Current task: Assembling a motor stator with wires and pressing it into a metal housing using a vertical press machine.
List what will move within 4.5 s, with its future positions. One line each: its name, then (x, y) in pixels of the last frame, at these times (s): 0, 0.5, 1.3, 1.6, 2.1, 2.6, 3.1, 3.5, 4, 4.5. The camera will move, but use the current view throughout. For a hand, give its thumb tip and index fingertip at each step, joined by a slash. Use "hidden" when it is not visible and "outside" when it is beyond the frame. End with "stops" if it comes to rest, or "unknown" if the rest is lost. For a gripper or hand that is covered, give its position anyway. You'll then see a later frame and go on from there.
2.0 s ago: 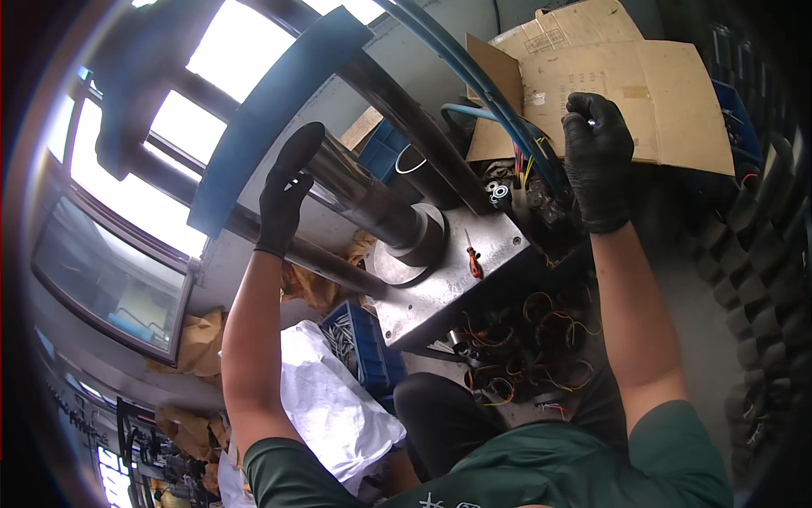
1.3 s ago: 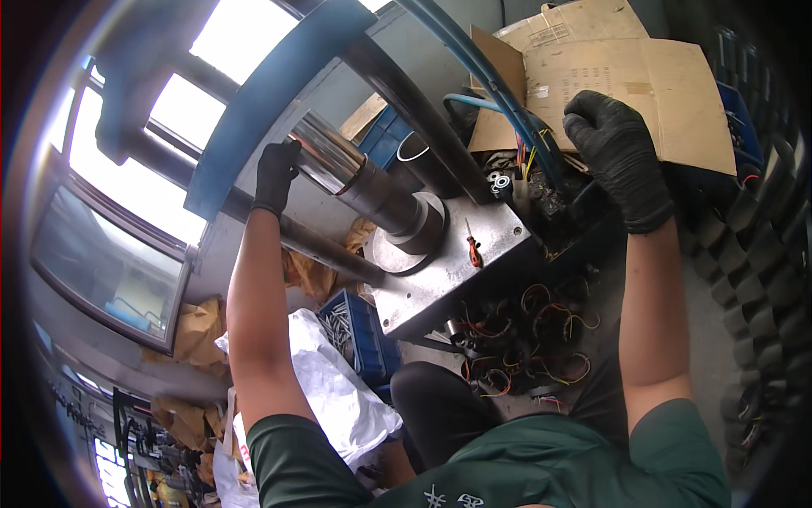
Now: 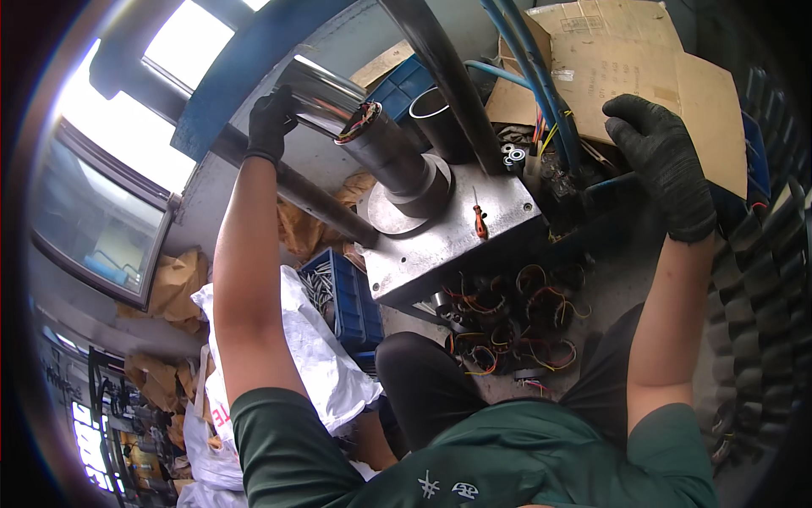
shiny steel cylindrical housing: (320, 99) (319, 102) (337, 101) stops
blue press lever with chrome knob: (614, 182) (612, 180) (613, 183) (613, 182) (613, 185) (608, 185) (607, 186) (607, 186) (601, 206) (606, 211)
left hand: (287, 85)/(289, 97) (277, 90)/(285, 98) (301, 86)/(301, 93) (297, 85)/(296, 91) (303, 90)/(303, 100) (307, 88)/(305, 94) (303, 86)/(306, 98) (304, 85)/(306, 95) (308, 86)/(290, 84) (340, 87)/(299, 84)
right hand: (613, 121)/(615, 111) (607, 121)/(608, 111) (607, 126)/(607, 116) (607, 126)/(607, 117) (606, 131)/(606, 123) (608, 138)/(606, 127) (610, 143)/(607, 131) (611, 146)/(610, 133) (636, 219)/(630, 199) (648, 255)/(639, 238)

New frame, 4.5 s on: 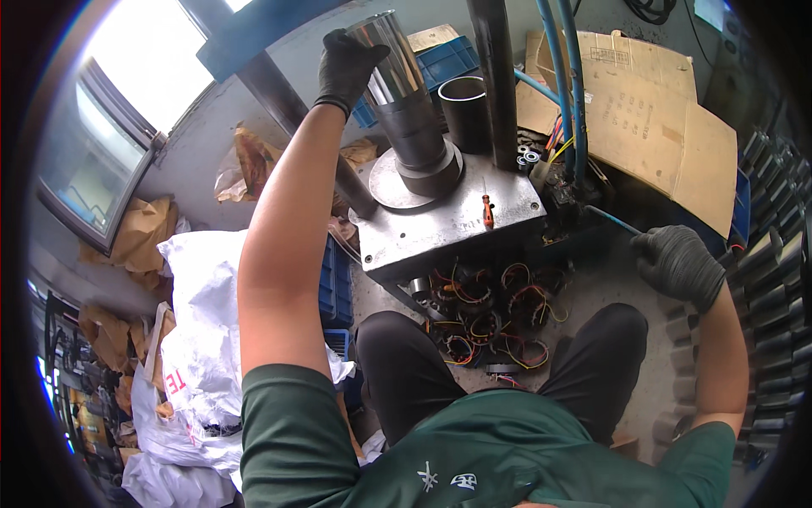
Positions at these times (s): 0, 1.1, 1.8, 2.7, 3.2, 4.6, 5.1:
shiny steel cylindrical housing: (387, 60) (370, 86) stops
orange-handled screwdriver: (487, 210) (487, 210) (487, 209) (411, 237) hidden hidden (392, 221)
blue press lever with chrome knob: (617, 221) (617, 245) (617, 244) (621, 238) (622, 244) (615, 235) (617, 245)
left hand: (385, 49)/(341, 36) (442, 200)/(437, 197) (494, 225)/(494, 212) (417, 243)/(411, 231) (416, 240)/(410, 231) (435, 218)/(427, 203) (443, 220)/(435, 204)
right hand: (648, 265)/(641, 249) (644, 317)/(650, 313) (650, 311)/(655, 307) (663, 305)/(652, 293) (665, 317)/(655, 310) (659, 288)/(652, 281) (649, 317)/(653, 314)

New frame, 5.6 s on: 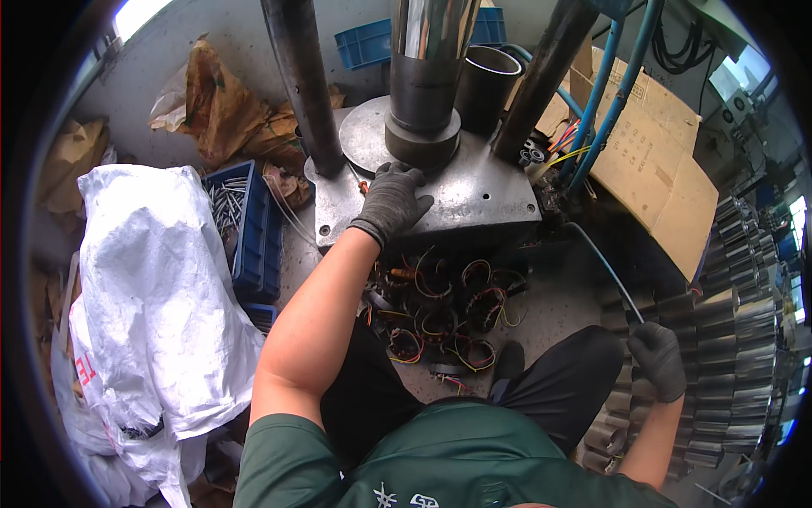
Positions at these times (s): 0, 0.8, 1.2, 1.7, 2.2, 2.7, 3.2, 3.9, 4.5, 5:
blue press lever with chrome knob: (610, 271) (614, 270) (617, 267) (621, 260) (621, 265) (622, 265) (622, 259) (648, 197) (646, 196) (639, 199)
left hand: (428, 200)/(419, 180) (430, 201)/(423, 180) (434, 200)/(424, 182) (434, 199)/(425, 181) (434, 200)/(425, 180) (435, 199)/(424, 180) (433, 199)/(423, 180) (435, 211)/(433, 192) (450, 187)/(437, 179) (498, 252)/(506, 230)
right hand: (632, 343)/(635, 342) (635, 340)/(636, 342) (639, 336)/(637, 329) (643, 337)/(636, 329) (643, 337)/(636, 329) (644, 338)/(635, 327) (653, 319)/(646, 309) (693, 131)/(695, 127) (691, 133)/(692, 134) (686, 136)/(691, 135)

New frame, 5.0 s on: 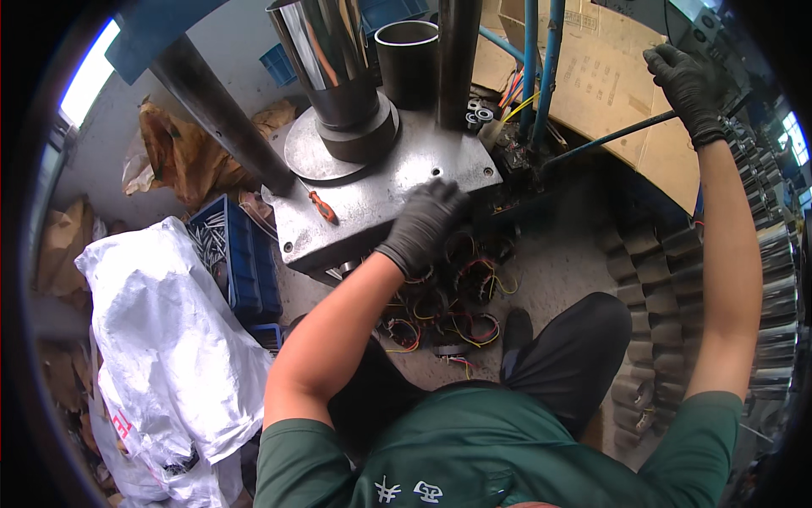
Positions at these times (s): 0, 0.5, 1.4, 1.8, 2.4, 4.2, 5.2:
shiny steel cylindrical housing: (322, 43) (322, 43) (328, 46) (397, 68) (439, 180) (580, 366) (632, 368)
dark metal press sleeve: (346, 105) (346, 105) (346, 105) hidden hidden (344, 149) (386, 158)
blue press lever with chrome knob: (618, 135) (618, 138) (610, 203) stops
left hand: (461, 226)/(464, 201) (484, 270)/(489, 256) (406, 118)/(417, 117) (387, 138)/(400, 111) (356, 147)/(357, 136) (352, 89)/(342, 99) (383, 102)/(391, 109)
right hand: (642, 54)/(650, 52) (655, 63)/(659, 67) (268, 21)/outside (329, 57)/(336, 47) (468, 214)/(467, 213) (578, 370)/(581, 369) (621, 354)/(630, 348)

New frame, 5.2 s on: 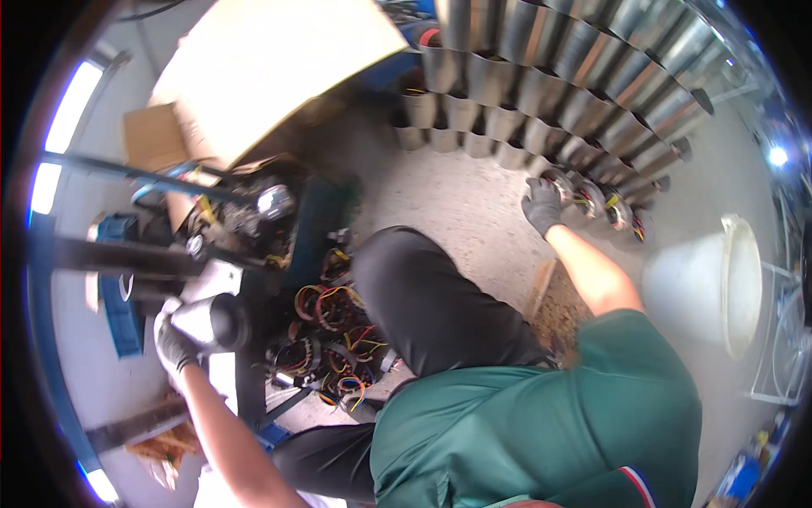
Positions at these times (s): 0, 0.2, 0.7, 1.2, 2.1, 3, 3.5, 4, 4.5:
dark metal press sleeve: (208, 323) (208, 323) (214, 325) (191, 306) (143, 294) (161, 361) (150, 359) (134, 349) (134, 349)
motor stator with colored wires: hidden hidden hidden hidden hidden (301, 365) (303, 363) (216, 379) (198, 395)
left hand: (164, 310)/(173, 303) (164, 322)/(163, 317) (204, 344)/(209, 336) (184, 340)/(191, 325) (167, 362)/(172, 348) (162, 422)/(161, 409) (163, 420)/(162, 404) (204, 396)/(203, 366) (203, 402)/(188, 368)
right hand: (523, 196)/(525, 181) (450, 188)/(448, 178) (239, 344)/(235, 322) (203, 366)/(183, 357) (126, 349)/(122, 332) (312, 368)/(292, 357) (321, 366)/(306, 349) (257, 373)/(234, 380) (212, 382)/(169, 356)

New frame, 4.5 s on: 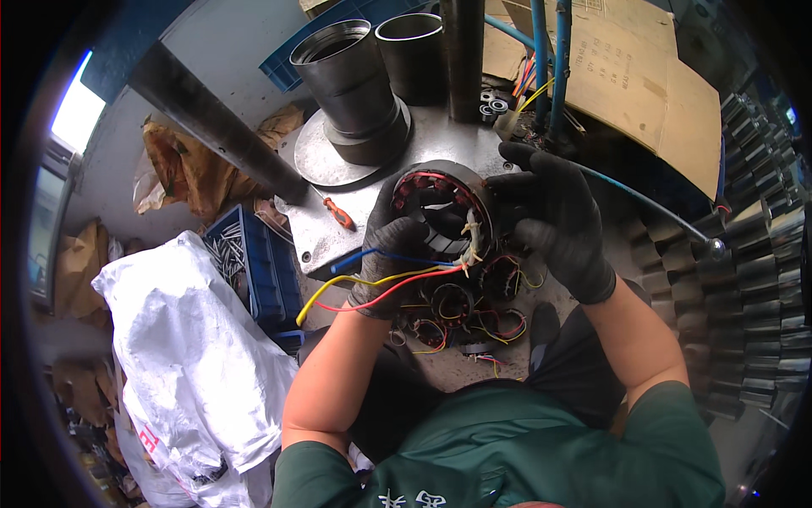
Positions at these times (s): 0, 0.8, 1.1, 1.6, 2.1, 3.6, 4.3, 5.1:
motor stator with colored wires: (443, 211) (467, 218) (458, 218) (473, 226) (472, 226) (485, 231) (486, 247) (483, 250)
left hand: (427, 220)/(426, 172) (452, 238)/(447, 184) (445, 230)/(425, 171) (462, 238)/(440, 177) (463, 242)/(436, 172) (461, 241)/(443, 170) (463, 245)/(473, 184) (463, 250)/(470, 184)
right hand: (518, 235)/(527, 163) (518, 178)/(505, 179) (523, 187)/(514, 175) (510, 201)/(496, 207) (511, 200)/(492, 209) (526, 178)/(487, 190) (502, 204)/(480, 218) (489, 223)/(471, 220)

